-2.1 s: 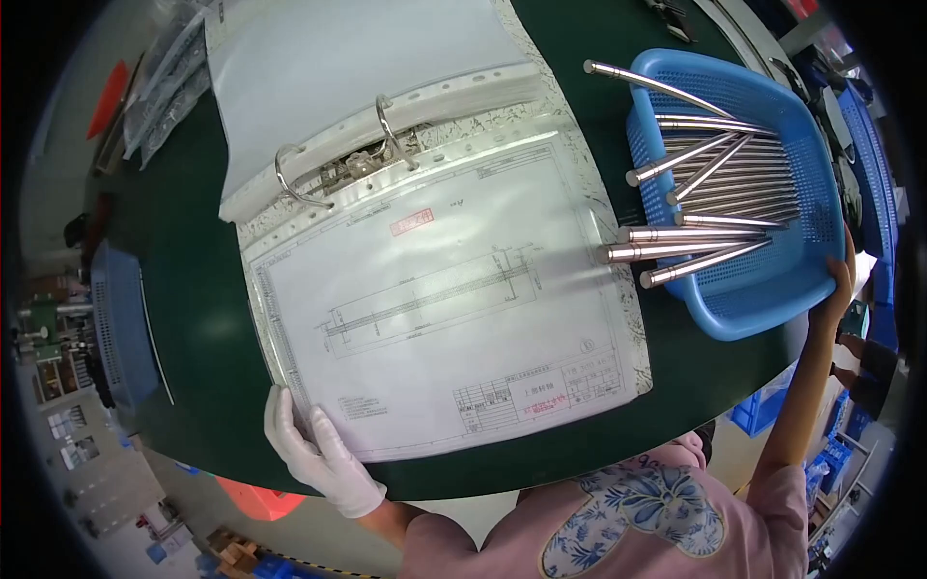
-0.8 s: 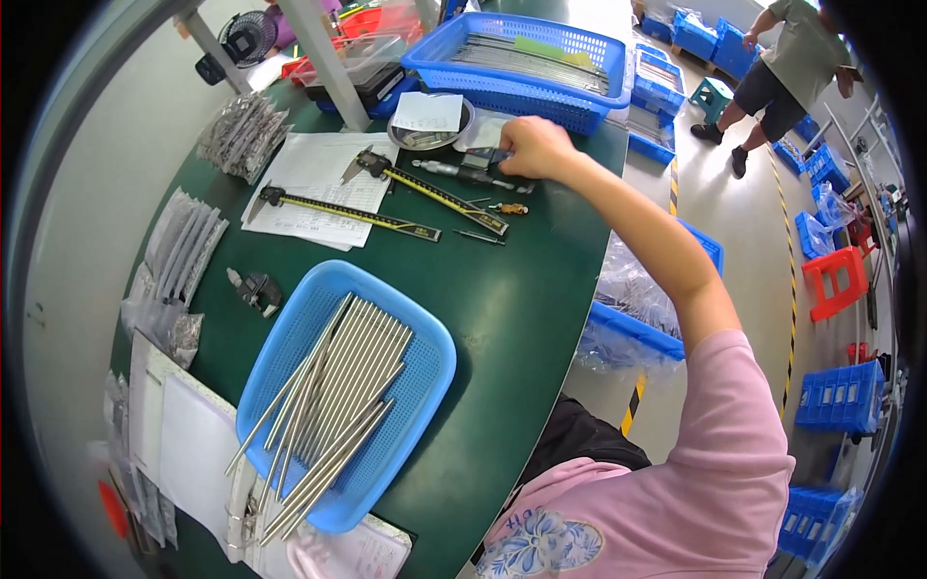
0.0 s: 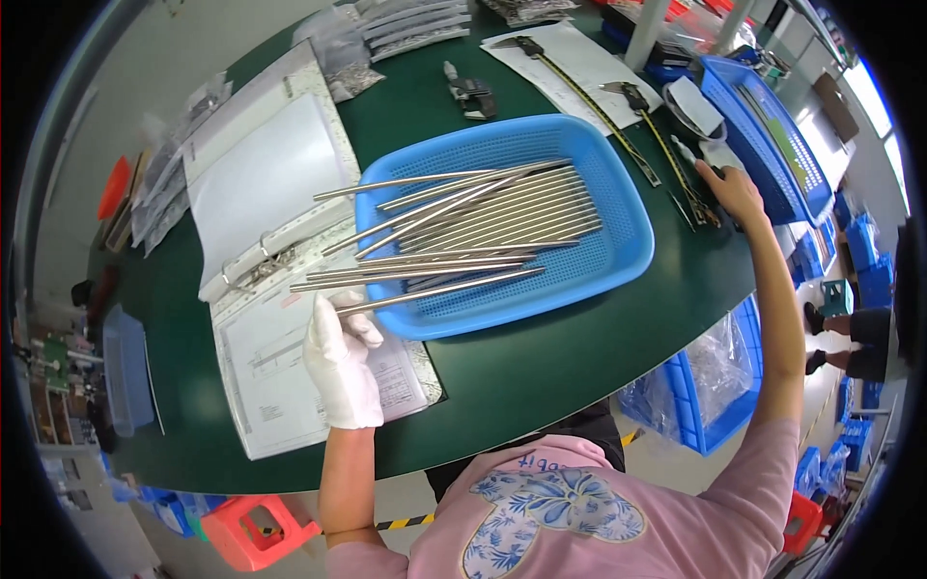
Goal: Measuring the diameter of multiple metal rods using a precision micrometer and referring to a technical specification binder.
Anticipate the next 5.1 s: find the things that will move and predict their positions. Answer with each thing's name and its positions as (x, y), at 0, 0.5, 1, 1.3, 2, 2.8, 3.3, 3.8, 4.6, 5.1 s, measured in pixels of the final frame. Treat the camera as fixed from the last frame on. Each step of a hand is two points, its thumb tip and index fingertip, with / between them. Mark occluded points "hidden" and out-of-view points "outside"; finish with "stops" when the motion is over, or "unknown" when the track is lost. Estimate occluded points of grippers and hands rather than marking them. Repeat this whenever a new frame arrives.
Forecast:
digital micrometer: (710, 171) (801, 172) (768, 213) (742, 185) (571, 150) (565, 152) (558, 151) (547, 150) (537, 147) (541, 146)
steel rod: (439, 289) (556, 154) (515, 136) (495, 143) (412, 193) stops
left hand: (319, 300)/(352, 300) (549, 189)/(526, 218) (508, 144)/(538, 184) (461, 138)/(497, 172) (395, 162)/(426, 194) (403, 165)/(432, 201) (399, 168)/(427, 203) (402, 169)/(424, 207) (401, 169)/(420, 201) (402, 171)/(420, 198)
right hand: (701, 167)/(720, 185) (812, 161)/(791, 143) (804, 194)/(778, 165) (789, 112)/(743, 150) (625, 61)/(518, 156) (656, 75)/(498, 178) (651, 66)/(487, 171) (619, 66)/(485, 163) (595, 64)/(464, 169) (609, 58)/(469, 168)

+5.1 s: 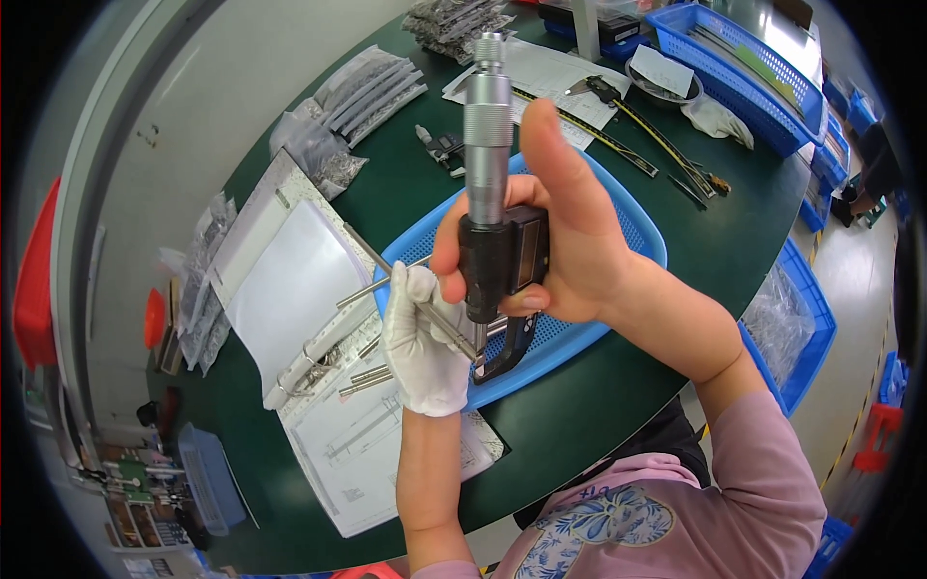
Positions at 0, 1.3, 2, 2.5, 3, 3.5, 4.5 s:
digital micrometer: (492, 229) (486, 230) (486, 227) (478, 229) (471, 225) (480, 222) (478, 229)
left hand: (398, 270)/(420, 291) (383, 274)/(409, 302) (395, 271)/(427, 299) (401, 292)/(419, 255) (391, 277)/(428, 274) (406, 291)/(422, 260) (399, 281)/(426, 239)
right hand: (524, 104)/(440, 270) (511, 109)/(441, 267) (513, 113)/(439, 253) (489, 133)/(432, 266) (496, 115)/(430, 256) (505, 119)/(436, 244) (487, 130)/(433, 255)

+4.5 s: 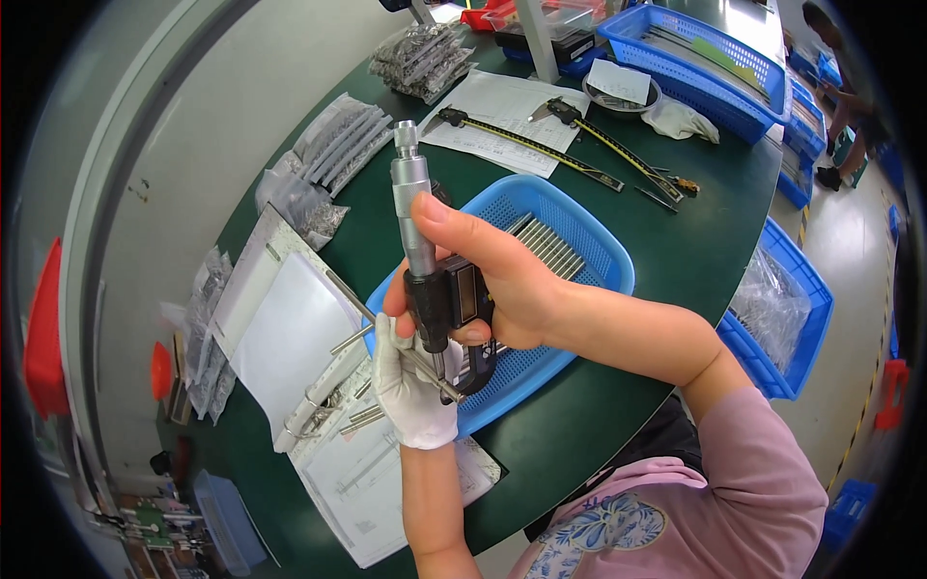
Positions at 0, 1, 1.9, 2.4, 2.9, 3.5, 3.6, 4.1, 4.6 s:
digital micrometer: (433, 278) (506, 187) (457, 307) (451, 313) (427, 319) (441, 304) (447, 302) (446, 307) (430, 309)
steel rod: (392, 336) (356, 360) (364, 358) (370, 356) (375, 355) (364, 360) (371, 358) (377, 357) (382, 355)
left hand: (380, 327)/(401, 285) (328, 299)/(324, 287) (332, 314)/(326, 300) unknown
right hand: (426, 190)/(400, 304) (540, 70)/(462, 190) (460, 203)/(424, 342) (477, 193)/(421, 343) (435, 240)/(405, 352) (455, 198)/(407, 342) (474, 191)/(408, 325) (470, 199)/(406, 338) (436, 229)/(403, 343)

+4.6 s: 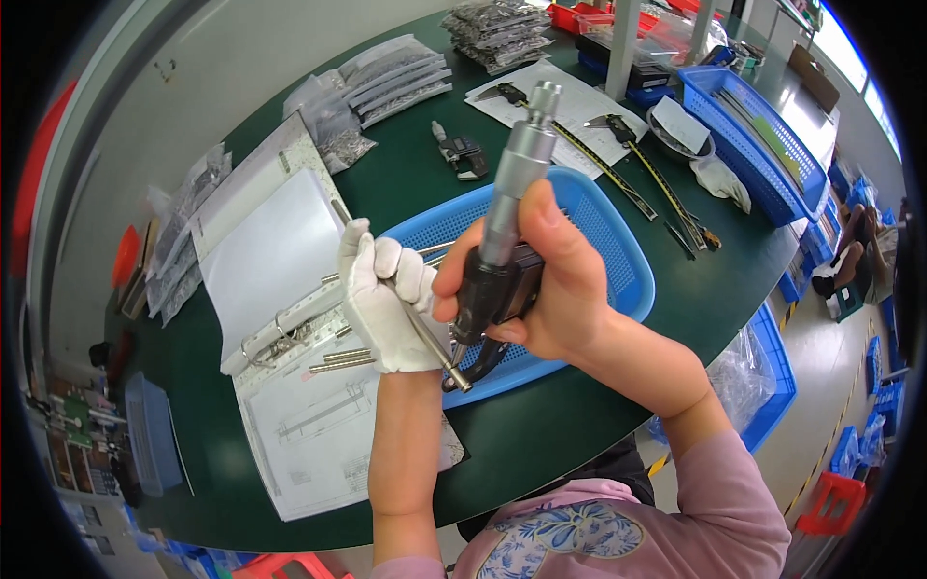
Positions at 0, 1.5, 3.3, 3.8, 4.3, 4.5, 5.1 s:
digital micrometer: (498, 258) (506, 252) (677, 151) (685, 116) (730, 320) (676, 333) (627, 300)
steel rod: (398, 295) (402, 297) (606, 284) stops
steel rod: hidden hidden hidden hidden (390, 198) (396, 205) (418, 256)
left hand: (363, 238)/(362, 217) (368, 239)/(370, 215) (504, 310)/(495, 300) (470, 296)/(466, 292) (390, 192)/(422, 210) (402, 200)/(428, 217) (387, 210)/(403, 216)
right hand: (545, 177)/(443, 286) (545, 172)/(449, 278) (731, 87)/(668, 78) (729, 82)/(699, 62) (799, 240)/(793, 267) (744, 262)/(743, 283) (741, 184)/(585, 282)

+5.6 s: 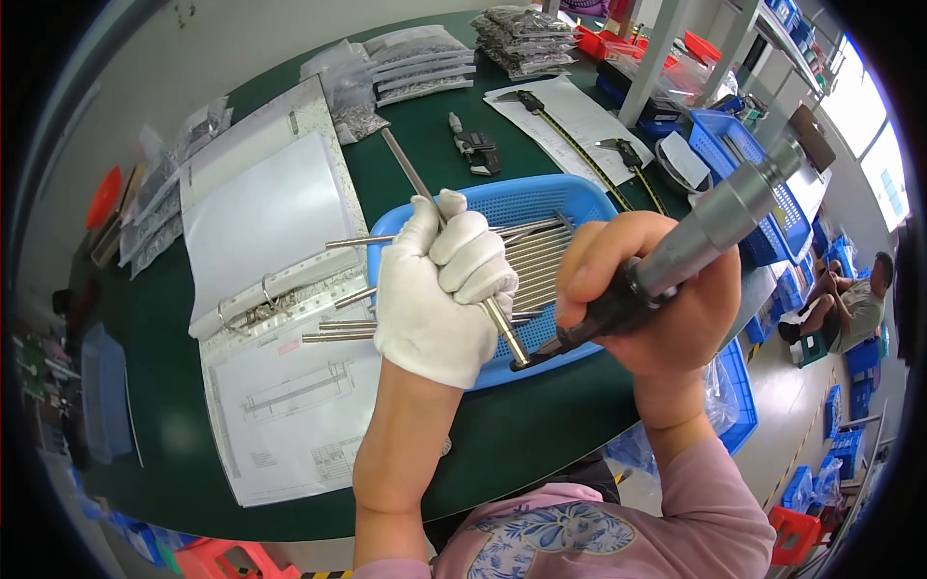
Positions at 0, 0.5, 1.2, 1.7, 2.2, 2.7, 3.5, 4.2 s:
digital micrometer: (645, 282) (638, 269) (633, 265) (631, 251) (604, 242) (600, 237) (608, 236) (609, 235)
steel rod: (455, 243) (455, 248) (460, 250) (455, 249) (451, 259) (453, 257) (461, 258) (455, 267)
left hand: (421, 196)/(448, 197) (422, 201)/(446, 202) (430, 211)/(456, 218) (430, 211)/(461, 223) (426, 208)/(457, 223) (421, 205)/(446, 218) (428, 211)/(460, 225) (425, 215)/(437, 246)
right hand: (737, 200)/(592, 286) (705, 189)/(573, 283) (716, 214)/(546, 288) (686, 187)/(557, 297) (663, 162)/(539, 252) (660, 162)/(546, 238) (664, 167)/(540, 245) (670, 148)/(544, 233)

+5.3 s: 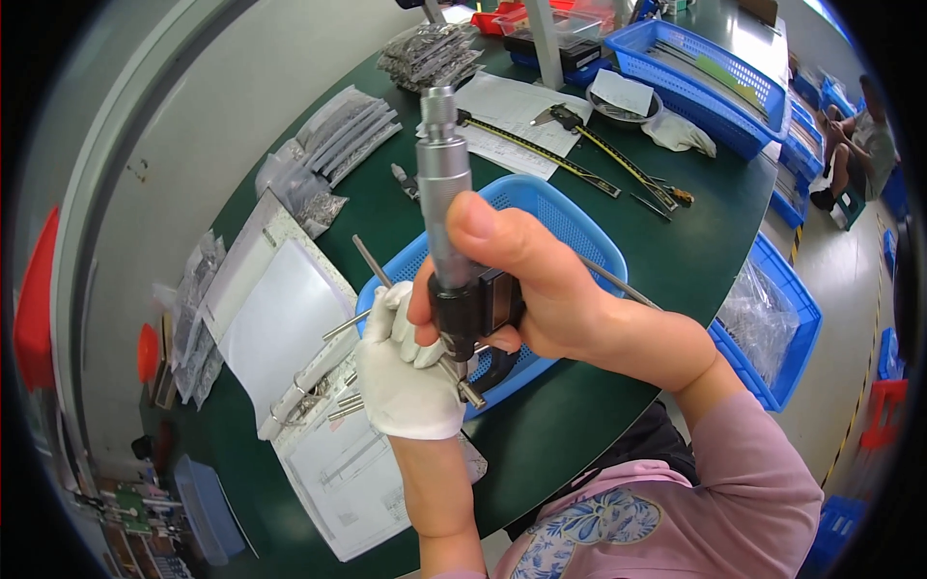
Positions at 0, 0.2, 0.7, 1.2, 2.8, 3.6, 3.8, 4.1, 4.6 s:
digital micrometer: (459, 275) (461, 275) (462, 270) (567, 205) (498, 294) (453, 310) (449, 306) (460, 292) (466, 284)
steel rod: (416, 320) (416, 320) (409, 320) (382, 296) (378, 320) (390, 337) (386, 335) (384, 316) (386, 317)
left hand: (380, 291)/(398, 305) (379, 294)/(410, 289) (366, 292)/(389, 300) (383, 254)/(374, 245) (314, 286)/(368, 319) (337, 298)/(370, 331) (337, 297)/(368, 331) (337, 281)/(372, 315) (326, 282)/(369, 315)
right hand: (461, 191)/(426, 317) (456, 196)/(433, 319) (477, 162)/(419, 301) (601, 105)/(509, 226) (524, 182)/(447, 333) (469, 267)/(418, 352) (465, 261)/(413, 347) (479, 215)/(418, 313) (502, 171)/(425, 325)

